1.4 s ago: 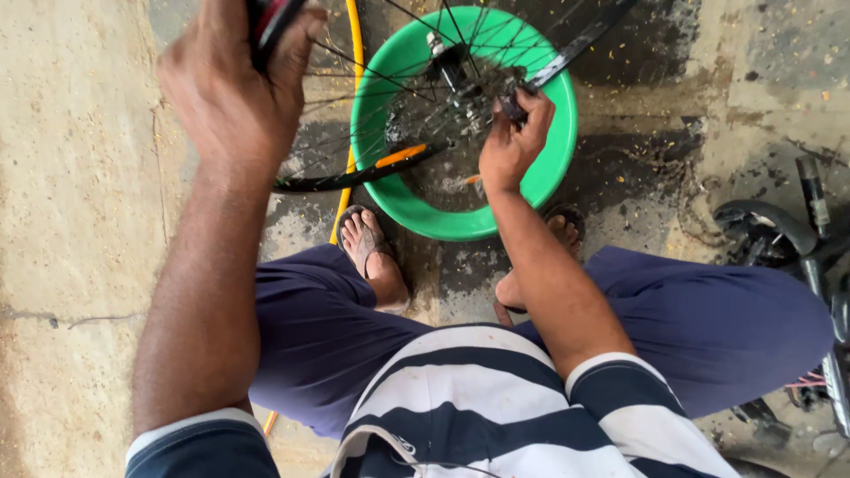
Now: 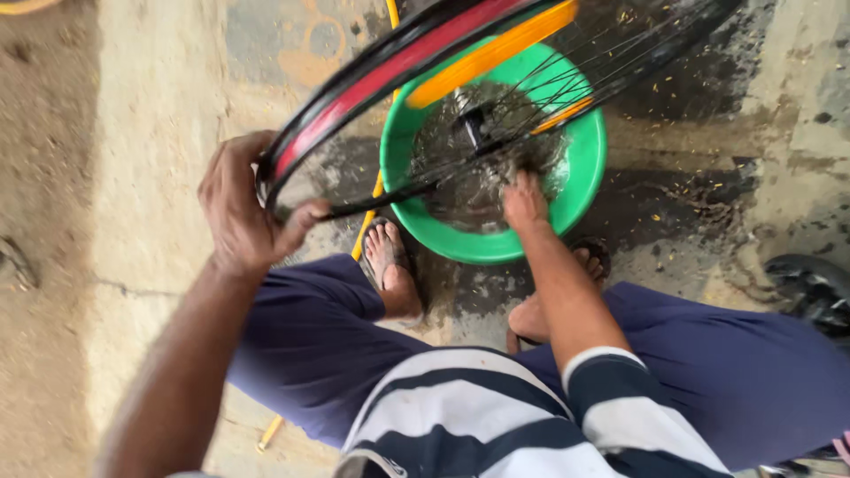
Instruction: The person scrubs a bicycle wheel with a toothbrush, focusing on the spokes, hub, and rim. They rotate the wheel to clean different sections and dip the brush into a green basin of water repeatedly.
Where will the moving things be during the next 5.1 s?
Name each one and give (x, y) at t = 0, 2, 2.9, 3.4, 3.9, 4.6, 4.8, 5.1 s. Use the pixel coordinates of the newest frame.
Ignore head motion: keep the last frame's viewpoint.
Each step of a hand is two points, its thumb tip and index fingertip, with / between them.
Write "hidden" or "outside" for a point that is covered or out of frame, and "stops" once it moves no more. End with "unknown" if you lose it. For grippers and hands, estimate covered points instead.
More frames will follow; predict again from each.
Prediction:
black bicycle wheel with red rim tape and orange reflectors: (474, 125) (466, 124) (461, 133) (465, 127) (455, 132) (449, 117) (444, 119) (435, 123)
dark scrubbing rag: (518, 170) (522, 174) (538, 145) (504, 162) (529, 176) (542, 167) (559, 105) (593, 36)
left hand: (326, 170)/(275, 126) (334, 78)/(303, 88) (340, 108)/(305, 81) (309, 136)/(287, 142) (358, 136)/(326, 135) (346, 93)/(302, 89) (341, 88)/(303, 87) (353, 92)/(307, 77)
right hand: (512, 194)/(505, 179) (512, 208)/(500, 186) (524, 128)/(546, 118) (489, 151)/(500, 149) (507, 203)/(505, 174) (528, 171)/(527, 153) (554, 124)/(561, 109) (582, 42)/(598, 17)

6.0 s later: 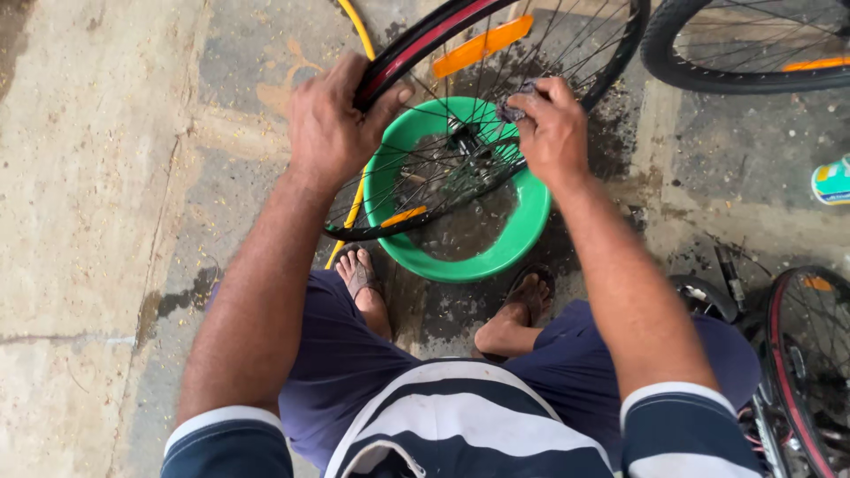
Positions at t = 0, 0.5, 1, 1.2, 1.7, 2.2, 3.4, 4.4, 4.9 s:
black bicycle wheel with red rim tape and orange reflectors: (465, 139) (473, 144) (472, 144) (475, 147) (476, 149) (484, 148) (481, 146) (489, 150) (493, 153)
dark scrubbing rag: (518, 104) (536, 95) (522, 114) (586, 94) (595, 83) (580, 119) (612, 59) (651, 57) (564, 139)
left hand: (406, 92)/(368, 82) (412, 112)/(373, 98) (405, 111)/(366, 97) (406, 115)/(366, 101) (404, 119)/(362, 107) (383, 159)/(342, 118) (426, 95)/(388, 71) (458, 107)/(415, 81) (412, 135)/(371, 115)
right hand: (521, 114)/(516, 97) (531, 93)/(543, 81) (519, 116)/(533, 99) (576, 108)/(599, 82) (600, 102)/(578, 87) (578, 117)/(596, 92) (580, 73)/(589, 69) (611, 103)/(597, 83) (560, 147)/(564, 126)

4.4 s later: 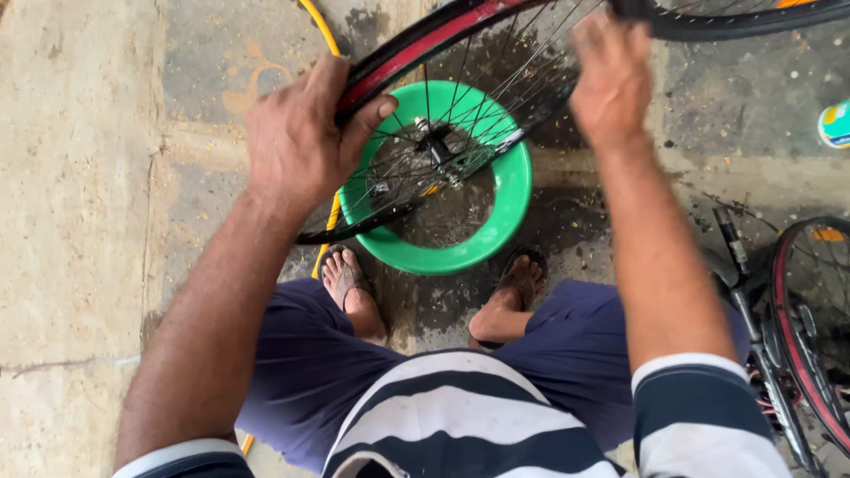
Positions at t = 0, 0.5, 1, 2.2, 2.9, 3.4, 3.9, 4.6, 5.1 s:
black bicycle wheel with red rim tape and orange reflectors: (434, 143) (443, 145) (437, 137) (420, 142) (416, 142) (424, 144) (431, 146) (437, 143) (438, 143)
dark scrubbing rag: (614, 16) (531, 116) (499, 189) (509, 94) (496, 102) (537, 96) (519, 117) (584, 83) (533, 124)
left hand: (393, 102)/(344, 80) (352, 137)/(306, 121) (333, 140)/(291, 131) (371, 94)/(338, 56) (357, 91)/(324, 61) (348, 98)/(316, 63) (333, 107)/(303, 86) (317, 134)/(286, 126) (414, 91)/(371, 53)
right hand: (577, 71)/(560, 52) (528, 125)/(529, 102) (498, 176)/(493, 175) (527, 64)/(525, 61) (494, 107)/(495, 88) (555, 109)/(526, 91) (521, 122)/(513, 104) (569, 79)/(580, 66) (528, 129)/(538, 111)

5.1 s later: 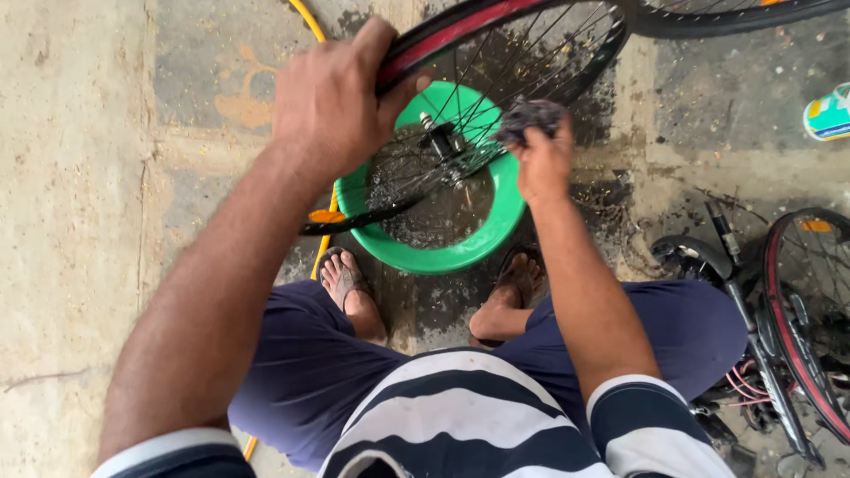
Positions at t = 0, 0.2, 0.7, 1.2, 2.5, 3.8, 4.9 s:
black bicycle wheel with red rim tape and orange reflectors: (440, 141) (432, 142) (433, 128) (410, 136) (433, 144) (438, 142) (431, 142)
dark scrubbing rag: (530, 121) (534, 154) (465, 207) (543, 134) (533, 95) (522, 166) (593, 31)
left hand: (414, 89)/(371, 51) (356, 113)/(314, 107) (390, 101)/(345, 52) (384, 80)/(348, 36) (345, 110)/(318, 84) (333, 159)/(291, 119) (413, 69)/(378, 25)
right hand: (525, 127)/(534, 109) (523, 158)/(530, 140) (456, 229)/(449, 212) (575, 136)/(549, 124) (535, 79)/(547, 89) (501, 167)/(511, 155) (570, 49)/(575, 40)

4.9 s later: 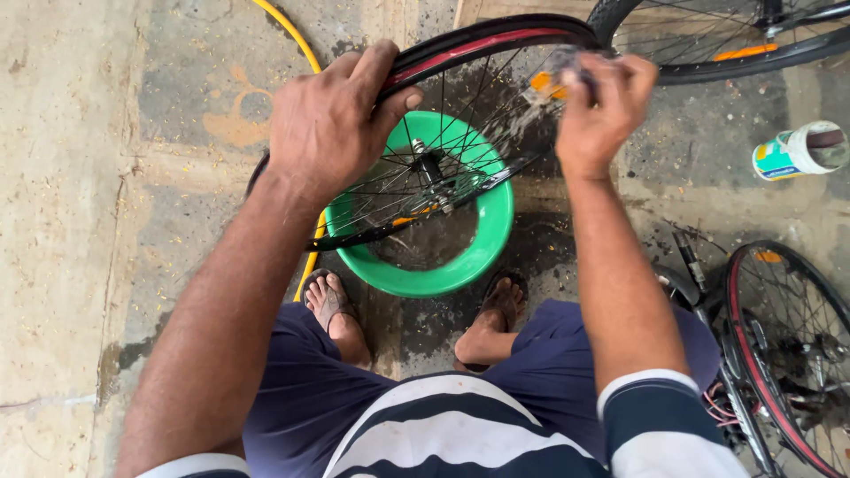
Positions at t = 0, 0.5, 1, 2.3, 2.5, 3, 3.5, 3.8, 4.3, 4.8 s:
dark scrubbing rag: (576, 72) (591, 80) (580, 83) (556, 114) (501, 144) (504, 151) (478, 224) (417, 262) (502, 143) (502, 135)
left hand: (415, 97)/(382, 55) (410, 93)/(378, 47) (402, 94)/(373, 49) (395, 107)/(368, 68) (389, 101)/(364, 66) (396, 107)/(373, 86) (351, 172)/(299, 141) (419, 109)/(379, 65) (409, 100)/(379, 68) (378, 99)/(349, 57)
right hand: (556, 86)/(560, 79) (569, 85)/(578, 80) (581, 79)/(588, 68) (561, 109)/(559, 110) (515, 135)/(527, 135) (502, 159)/(487, 143) (481, 218)/(475, 213) (424, 258)/(422, 256) (516, 158)/(493, 146) (510, 139)/(500, 128)

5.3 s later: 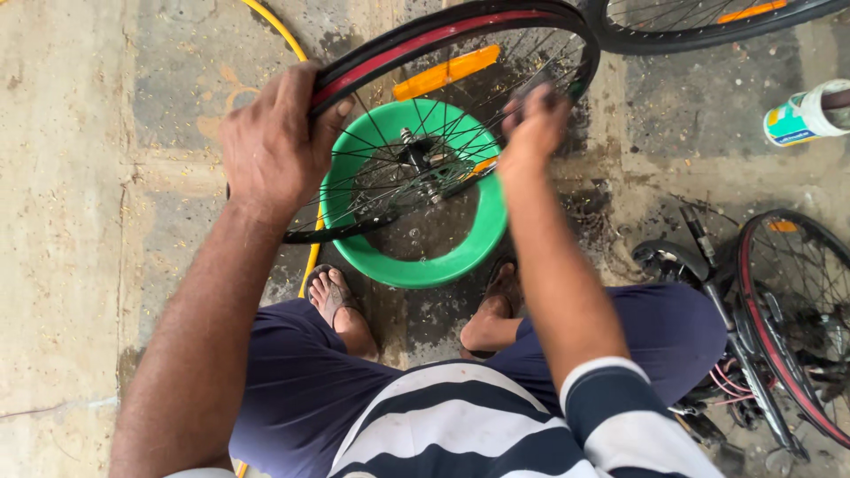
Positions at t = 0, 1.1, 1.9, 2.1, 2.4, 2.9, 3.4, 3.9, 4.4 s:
dark scrubbing rag: (534, 96) (452, 223) (475, 139) (475, 146) (486, 140) (510, 111) (556, 92) (495, 144) (485, 155)
left hand: (347, 103)/(316, 72) (383, 87)/(342, 42) (381, 106)/(348, 81) (380, 114)/(347, 81) (378, 113)/(339, 78) (362, 120)/(327, 86) (362, 127)/(322, 95) (354, 127)/(323, 87) (347, 134)/(310, 107)
right hand: (534, 93)/(536, 93) (438, 246)/(430, 217) (500, 158)/(481, 142) (501, 145)/(474, 142) (517, 137)/(486, 130) (509, 130)/(498, 112) (542, 83)/(558, 90) (492, 157)/(488, 141) (506, 154)/(484, 148)

